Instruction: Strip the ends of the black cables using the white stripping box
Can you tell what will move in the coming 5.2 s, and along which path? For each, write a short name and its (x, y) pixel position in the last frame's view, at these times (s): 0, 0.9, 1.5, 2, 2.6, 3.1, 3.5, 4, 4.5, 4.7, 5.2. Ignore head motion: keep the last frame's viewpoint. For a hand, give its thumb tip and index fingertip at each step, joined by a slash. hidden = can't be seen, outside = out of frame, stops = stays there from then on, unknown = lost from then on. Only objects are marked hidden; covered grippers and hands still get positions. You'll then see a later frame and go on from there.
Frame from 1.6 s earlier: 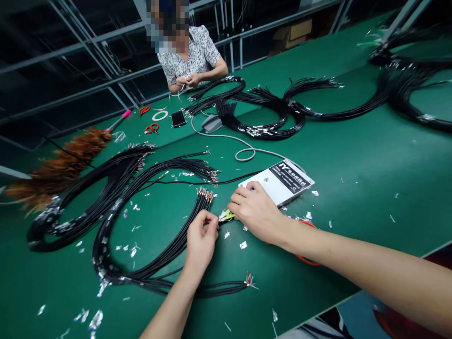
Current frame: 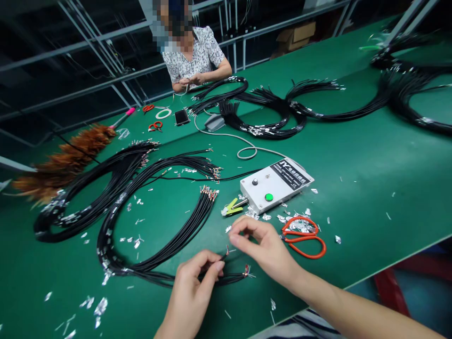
black cable: hidden (201, 226) (223, 248) (229, 247) (228, 250) (225, 248) (226, 247) (227, 247) (220, 241) (219, 241) (220, 237)
left hand: (222, 260)/(223, 272) (204, 227)/(206, 233) (228, 246)/(231, 254) (230, 249)/(234, 255) (231, 252)/(236, 256) (227, 246)/(230, 252) (227, 247)/(232, 255) (226, 250)/(234, 255) (223, 240)/(225, 244) (222, 238)/(223, 243) (225, 238)/(222, 227)
right hand: (231, 237)/(232, 241) (234, 317)/(223, 317) (239, 236)/(236, 242) (240, 235)/(236, 242) (238, 241)/(238, 247) (229, 245)/(230, 245) (230, 235)/(224, 235) (236, 237)/(233, 242) (233, 236)/(231, 240) (233, 235)/(229, 231) (222, 234)/(224, 238)

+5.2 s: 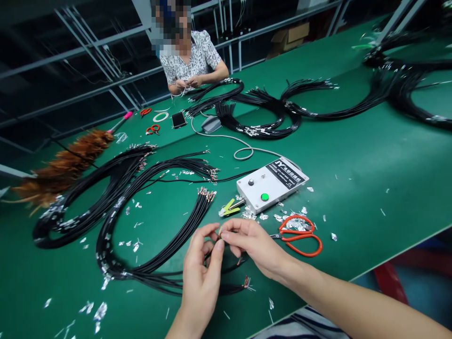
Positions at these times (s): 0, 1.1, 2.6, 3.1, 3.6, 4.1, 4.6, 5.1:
black cable: (217, 238) (218, 236) (212, 217) (210, 230) hidden hidden hidden hidden
black cable: hidden hidden hidden hidden hidden (188, 228) (215, 240) (216, 241)
left hand: (221, 238)/(219, 228) (217, 232)/(222, 240) (217, 213)/(217, 219) (211, 226)/(213, 230) (200, 249)/(205, 253) (190, 226)/(193, 229) (218, 242)/(223, 248) (215, 242)/(223, 247)
right hand: (218, 235)/(221, 239) (224, 231)/(230, 235) (276, 203)/(270, 202) (276, 213)/(268, 212) (236, 304)/(217, 305) (230, 298)/(216, 307) (229, 233)/(224, 232) (224, 233)/(221, 232)

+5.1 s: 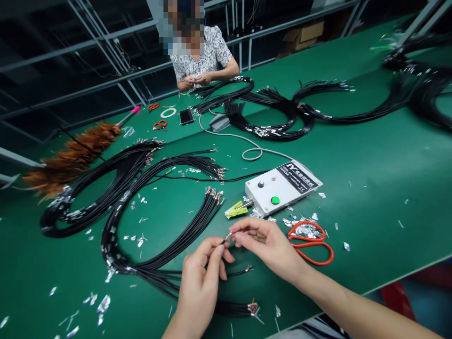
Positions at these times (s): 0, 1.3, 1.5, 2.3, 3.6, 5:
black cable: (223, 242) (220, 245) (221, 247) (230, 245) (219, 224) (220, 218)
left hand: (223, 244)/(230, 248) (225, 242)/(227, 256) (227, 245)/(228, 259) (235, 247)/(237, 238) (223, 221)/(224, 229) (221, 214)/(222, 222)
right hand: (233, 235)/(229, 234) (229, 238)/(224, 236) (221, 240)/(222, 243) (223, 246)/(232, 248) (241, 210)/(241, 206) (287, 212)/(284, 217)

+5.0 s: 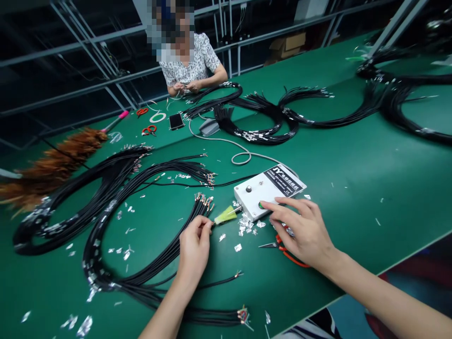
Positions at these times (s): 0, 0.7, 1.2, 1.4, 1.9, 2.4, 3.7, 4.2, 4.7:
black cable: (208, 226) (216, 258) (223, 288) stops
black cable: hidden (194, 240) (207, 238) (213, 244) (212, 247) (214, 246) (216, 245) (207, 227) (208, 226)
left hand: (210, 222)/(212, 229) (199, 247)/(205, 249) (211, 240)/(211, 240) (213, 246)/(218, 247) (215, 246)/(217, 249) (214, 248)/(216, 250) (217, 243)/(217, 256) (213, 222)/(212, 229) (215, 220)/(214, 227)
right hand: (273, 217)/(271, 222) (229, 328)/(210, 321) (228, 264)/(219, 268) (229, 240)/(221, 237) (228, 253)/(212, 244) (213, 244)/(217, 247) (222, 239)/(230, 246) (229, 212)/(230, 214) (230, 209)/(228, 212)

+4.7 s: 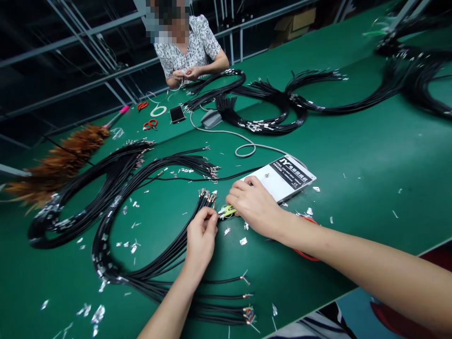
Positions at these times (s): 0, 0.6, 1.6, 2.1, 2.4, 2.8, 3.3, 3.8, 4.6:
black cable: (212, 219) (214, 217) (225, 275) (225, 275) (225, 275) (225, 275) (225, 275) (225, 275) hidden
black cable: hidden hidden (208, 243) (209, 237) (211, 224) (212, 216) (213, 216) (212, 220) hidden
left hand: (219, 213)/(218, 221) (218, 213)/(219, 220) (216, 236)/(215, 246) (216, 230)/(215, 239) (218, 220)/(215, 227) (218, 214)/(217, 220) (218, 214)/(219, 219) (214, 216)/(215, 222) (205, 298)/(218, 292)
right hand: (234, 203)/(232, 205) (279, 208)/(272, 210) (241, 224)/(241, 230) (239, 215)/(239, 221) (235, 205)/(235, 208) (234, 202)/(237, 209) (237, 210)/(233, 202) (278, 211)/(275, 216) (240, 280)/(223, 272)

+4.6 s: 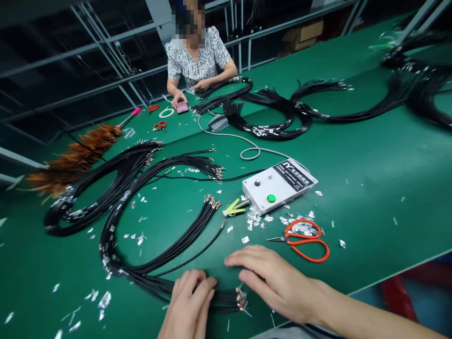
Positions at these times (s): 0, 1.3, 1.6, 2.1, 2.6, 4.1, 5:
red-handled scissors: (302, 240) (302, 240) (302, 240) (292, 242) (205, 268) (154, 276) (343, 210)
black cable: (213, 239) (210, 247) (195, 250) (177, 268) (156, 283) (138, 294) (200, 258)
left hand: (206, 291)/(219, 286) (212, 246)/(210, 247) (192, 252)/(196, 232) (171, 269)/(180, 247) (149, 284)/(162, 257) (134, 292)/(144, 265) (202, 262)/(206, 252)
right hand: (241, 273)/(225, 265) (216, 245)/(215, 249) (283, 242)/(278, 238) (302, 241)/(293, 234) (210, 271)/(204, 271) (153, 277)/(183, 262) (322, 212)/(332, 216)

